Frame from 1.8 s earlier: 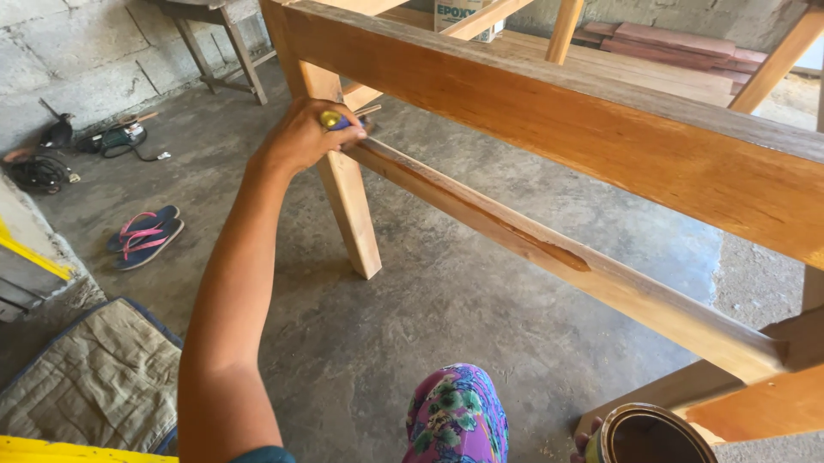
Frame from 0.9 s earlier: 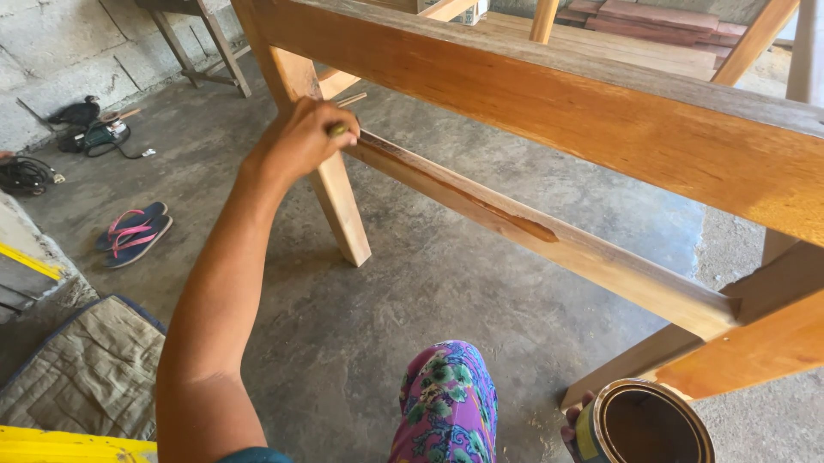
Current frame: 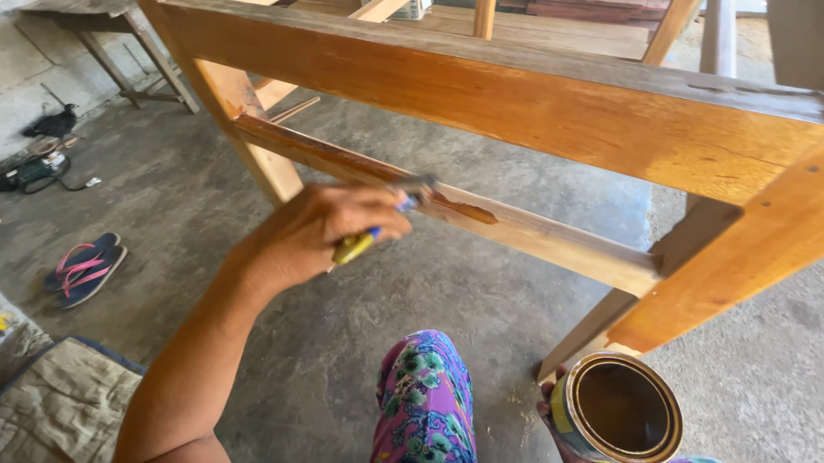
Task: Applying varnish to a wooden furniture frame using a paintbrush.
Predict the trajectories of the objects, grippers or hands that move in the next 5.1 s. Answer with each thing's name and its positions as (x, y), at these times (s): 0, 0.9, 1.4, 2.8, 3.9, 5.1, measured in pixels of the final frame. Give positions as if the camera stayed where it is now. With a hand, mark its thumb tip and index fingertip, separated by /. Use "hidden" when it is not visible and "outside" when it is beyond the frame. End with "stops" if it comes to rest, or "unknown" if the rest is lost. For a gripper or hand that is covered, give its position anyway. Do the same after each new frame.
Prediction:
blue and yellow paintbrush: (389, 219) (496, 249) (549, 224) (426, 194) (516, 234) (557, 335)
open varnish can: (617, 408) (653, 436) (657, 438) (660, 448) (646, 435) (652, 439)
left hand: (391, 229)/(401, 228) (488, 263)/(499, 270) (571, 216)/(565, 211) (440, 178)/(433, 183) (539, 237)/(536, 225) (560, 351)/(547, 340)
right hand: (614, 394)/(586, 366) (684, 430)/(632, 384) (688, 435)/(630, 385) (698, 445)/(639, 390) (685, 440)/(628, 387) (681, 434)/(631, 388)

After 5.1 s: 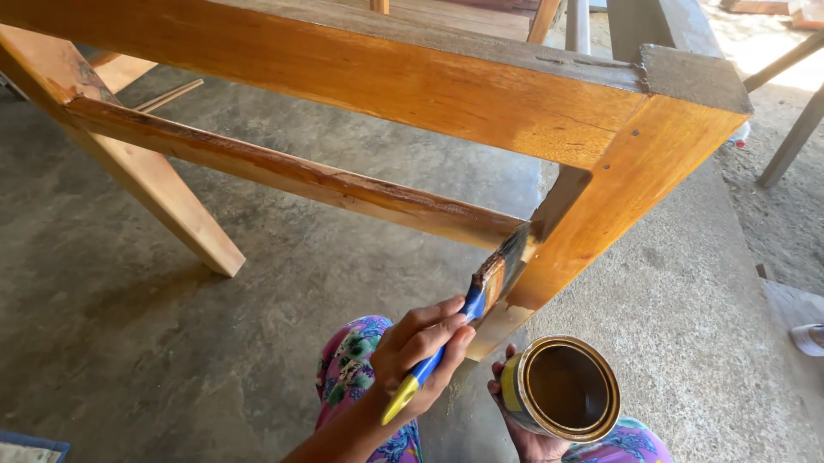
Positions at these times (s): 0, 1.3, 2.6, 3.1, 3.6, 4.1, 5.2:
blue and yellow paintbrush: (466, 311) (411, 287) (469, 322) (166, 228) (359, 296) (60, 192) (196, 196)
open varnish can: (561, 390) (554, 392) (566, 399) (565, 395) (544, 362) (540, 363) (538, 370)
left hand: (470, 327)/(456, 318) (426, 310)/(421, 309) (471, 342)/(465, 335) (176, 231)/(166, 225) (363, 316)/(354, 307) (73, 199)/(65, 194) (207, 193)/(191, 179)
right hand: (583, 380)/(541, 347) (565, 371)/(531, 339) (579, 386)/(542, 348) (549, 375)/(531, 357) (527, 352)/(514, 340) (522, 354)/(508, 342) (540, 352)/(508, 334)

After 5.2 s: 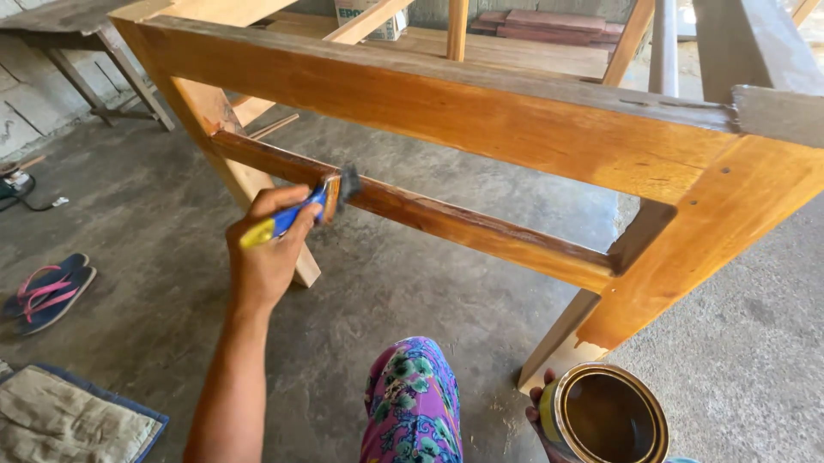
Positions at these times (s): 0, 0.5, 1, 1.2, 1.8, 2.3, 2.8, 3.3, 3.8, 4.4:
blue and yellow paintbrush: (306, 210) (358, 196) (403, 197) (460, 233) (372, 177) (401, 185) (489, 276) (602, 364) (602, 386) (571, 359)
open varnish can: (605, 415) (609, 422) (607, 421) (606, 421) (623, 426) (619, 425) (591, 414) (571, 418) (570, 425) (579, 416)
left hand: (315, 208)/(304, 196) (372, 215)/(377, 203) (425, 199)/(425, 203) (485, 239)/(481, 245) (392, 159)/(379, 188) (420, 165)/(410, 191) (504, 264)/(502, 266) (631, 359)/(622, 362) (627, 382)/(613, 378) (584, 346)/(585, 353)
right hand: (608, 396)/(573, 372) (614, 404)/(580, 376) (615, 402)/(579, 374) (611, 401)/(575, 374) (624, 408)/(591, 378) (609, 404)/(588, 378) (634, 416)/(597, 379) (608, 407)/(570, 374) (607, 411)/(574, 376) (617, 397)/(566, 364)

